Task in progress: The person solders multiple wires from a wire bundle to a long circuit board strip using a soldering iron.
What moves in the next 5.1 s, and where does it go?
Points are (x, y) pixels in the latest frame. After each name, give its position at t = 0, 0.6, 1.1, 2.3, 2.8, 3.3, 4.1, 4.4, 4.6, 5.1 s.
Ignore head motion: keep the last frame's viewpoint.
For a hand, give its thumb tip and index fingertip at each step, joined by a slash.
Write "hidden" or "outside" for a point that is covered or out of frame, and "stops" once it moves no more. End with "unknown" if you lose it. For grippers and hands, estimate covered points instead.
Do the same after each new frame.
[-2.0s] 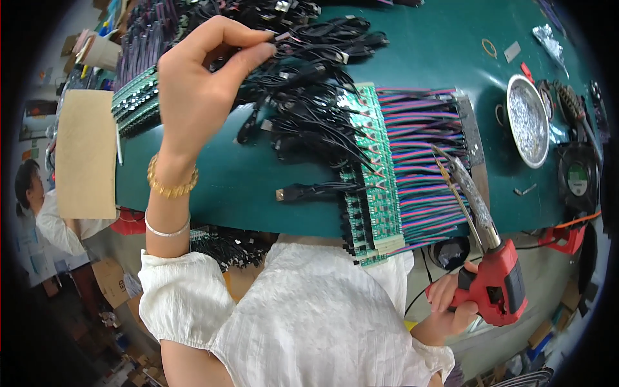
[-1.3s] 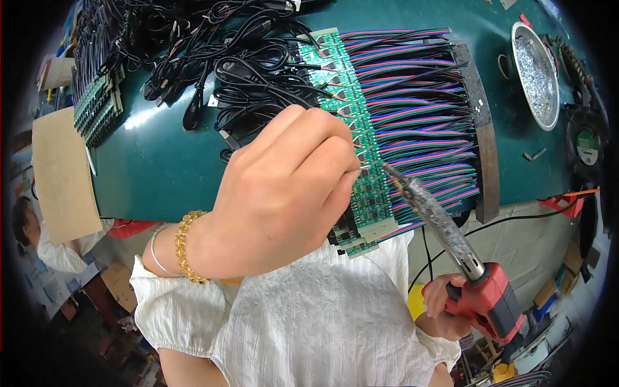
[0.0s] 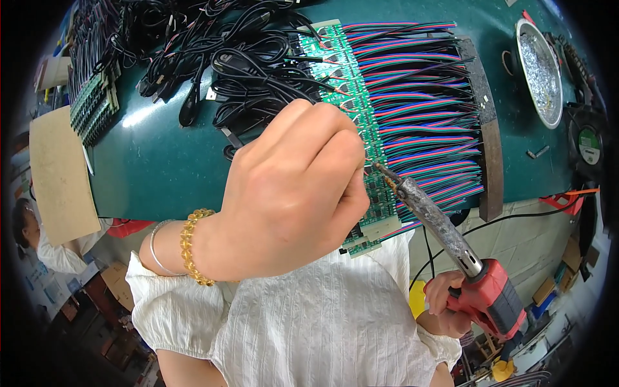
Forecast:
coiled black USB cable: (367, 166) (365, 168) (360, 165) hidden (365, 166) (363, 164) (347, 175) (347, 175) (350, 173) (353, 172)
right hand: (450, 333)/(444, 297) (451, 339)/(454, 270) (456, 343)/(449, 274) (444, 310)/(440, 306) (455, 345)/(447, 272) (464, 339)/(457, 260) (467, 344)/(461, 273) (451, 343)/(439, 276) (453, 345)/(442, 281) (464, 342)/(453, 270)

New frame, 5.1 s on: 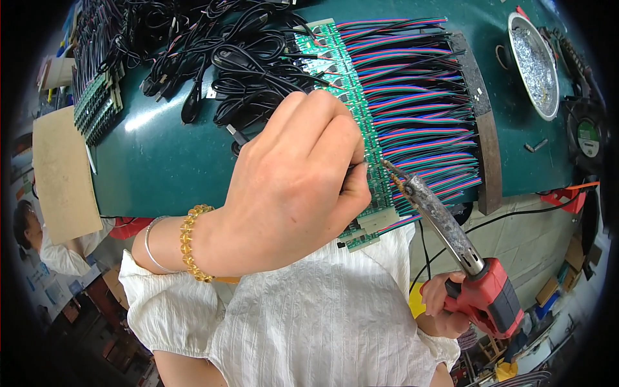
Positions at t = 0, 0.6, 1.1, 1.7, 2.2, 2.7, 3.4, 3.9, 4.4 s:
red soldering gun: (482, 283) (515, 253) (517, 240) (516, 258) (500, 283) (481, 284) (476, 281) (551, 301) (549, 249)
coiled black USB cable: (352, 167) (268, 163) (297, 158) (297, 158) hidden hidden hidden hidden hidden
coiled black USB cable: hidden hidden (210, 27) (98, 80) (228, 170) (228, 167) (230, 167) (227, 168) (229, 161)
left hand: (340, 163)/(346, 156) (358, 167)/(353, 152) (167, 50)/(164, 48) (117, 96)/(113, 97) (330, 174)/(340, 165) (328, 179)/(340, 167) (330, 172)/(345, 165) (331, 176)/(338, 172) (336, 176)/(346, 167)
right hand: (466, 340)/(453, 266) (497, 309)/(488, 234) (502, 296)/(490, 226) (495, 310)/(483, 240) (476, 342)/(470, 271) (450, 337)/(449, 278) (454, 340)/(442, 267) (507, 345)/(540, 265) (522, 291)/(533, 218)

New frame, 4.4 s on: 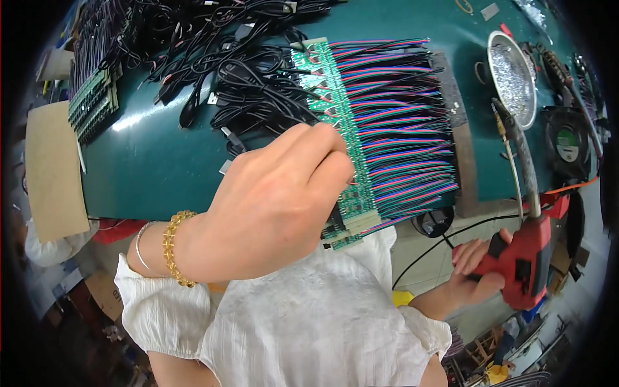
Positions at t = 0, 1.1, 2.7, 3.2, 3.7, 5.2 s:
red soldering gun: (525, 247) (463, 296) (492, 257) (489, 245) (448, 194) (466, 294)
coiled black USB cable: (227, 167) hidden (270, 169) stops
coiled black USB cable: hidden hidden (171, 52) (144, 129) (355, 246) (319, 179)
right hand: (501, 286)/(508, 220) (442, 347)/(434, 286) (474, 304)/(462, 240) (471, 296)/(460, 227) (359, 245)/(371, 220) (449, 340)/(443, 281)

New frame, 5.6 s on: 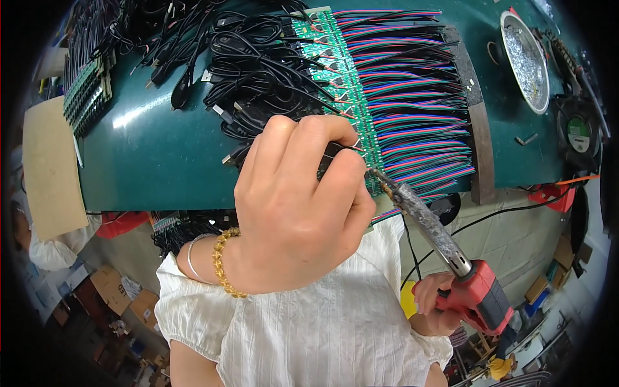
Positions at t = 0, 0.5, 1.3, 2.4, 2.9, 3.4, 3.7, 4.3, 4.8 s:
red soldering gun: (472, 284) (482, 283) (488, 259) (476, 287) (470, 287) (474, 285) (475, 283) (508, 259) (518, 234)
coiled black USB cable: (329, 157) (327, 157) (333, 149) hidden (335, 150) (338, 151) (340, 152) (344, 154) (335, 180)
right hand: (436, 325)/(435, 290) (451, 337)/(448, 273) (458, 310)/(449, 239) (445, 337)/(445, 276) (454, 305)/(446, 292) (461, 331)/(448, 265) (457, 333)/(444, 267) (483, 315)/(471, 247) (499, 283)/(483, 217)

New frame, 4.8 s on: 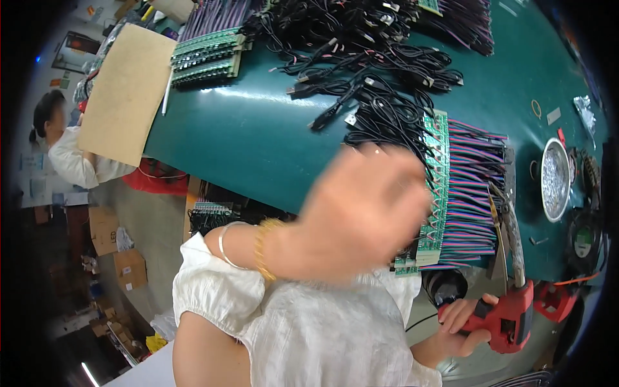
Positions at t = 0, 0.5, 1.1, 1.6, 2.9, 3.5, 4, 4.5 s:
red soldering gun: (513, 305) (508, 290) (501, 269) (486, 277) (463, 350) (459, 353) (465, 350) (460, 348)
coiled black USB cable: (394, 232) (381, 248) hidden hidden hidden hidden hidden hidden
coiled black USB cable: hidden (360, 60) (388, 264) (392, 273) (338, 214) (340, 213) stops
left hand: (400, 210)/(411, 200) (345, 60)/(342, 45) (408, 265)/(410, 259) (410, 272)/(420, 267) (402, 239)/(417, 236) stops

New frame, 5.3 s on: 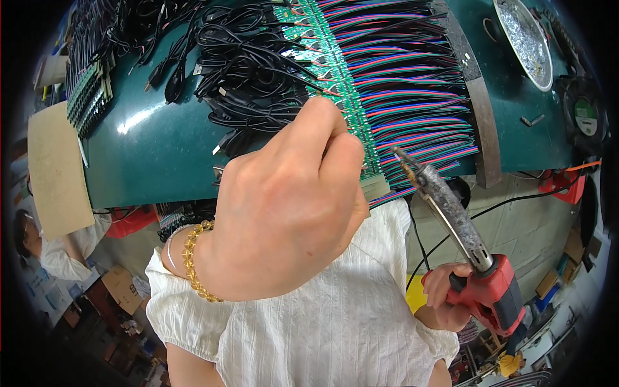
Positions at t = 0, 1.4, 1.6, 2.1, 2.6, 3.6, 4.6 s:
red soldering gun: (488, 280) (490, 279) (490, 277) (494, 249) (447, 168) (509, 275) (474, 293)
coiled black USB cable: hidden hidden (352, 168) (259, 71) (246, 104) (245, 93) hidden
left hand: (333, 175)/(343, 167) (324, 162)/(320, 153) (318, 171)/(330, 158) (326, 166)/(345, 166) (340, 178)/(352, 167) (333, 172)/(348, 169) unknown
right hand: (454, 336)/(452, 265) (462, 325)/(461, 263) (465, 321)/(463, 259) (430, 267)/(457, 222) (360, 211)/(412, 157) (429, 304)/(449, 257) (449, 346)/(442, 282)

